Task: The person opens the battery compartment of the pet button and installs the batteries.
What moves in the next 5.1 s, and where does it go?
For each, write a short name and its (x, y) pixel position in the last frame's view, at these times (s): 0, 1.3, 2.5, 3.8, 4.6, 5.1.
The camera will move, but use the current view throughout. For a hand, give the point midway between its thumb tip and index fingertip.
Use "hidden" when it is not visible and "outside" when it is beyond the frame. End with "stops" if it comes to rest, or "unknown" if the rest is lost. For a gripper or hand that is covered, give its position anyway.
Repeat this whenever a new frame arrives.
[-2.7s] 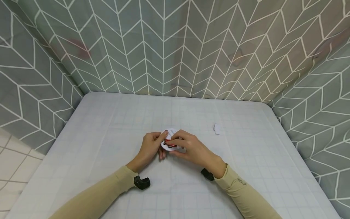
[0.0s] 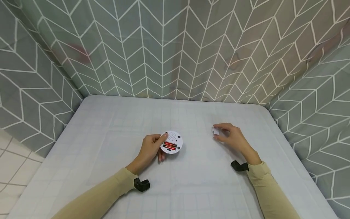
small white battery cover: (215, 131) (213, 134) (192, 139) (177, 148) (175, 147) (170, 146)
right hand: (214, 133) (213, 135) (190, 142) (176, 151) (174, 151) (172, 150)

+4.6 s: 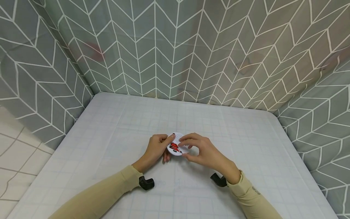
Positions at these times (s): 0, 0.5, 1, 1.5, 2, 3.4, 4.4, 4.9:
small white battery cover: (183, 149) (178, 147) (176, 148) (176, 147) (176, 148) (176, 147) stops
right hand: (181, 152) (179, 152) (178, 151) (177, 151) (177, 150) (176, 142) (181, 139) (181, 138)

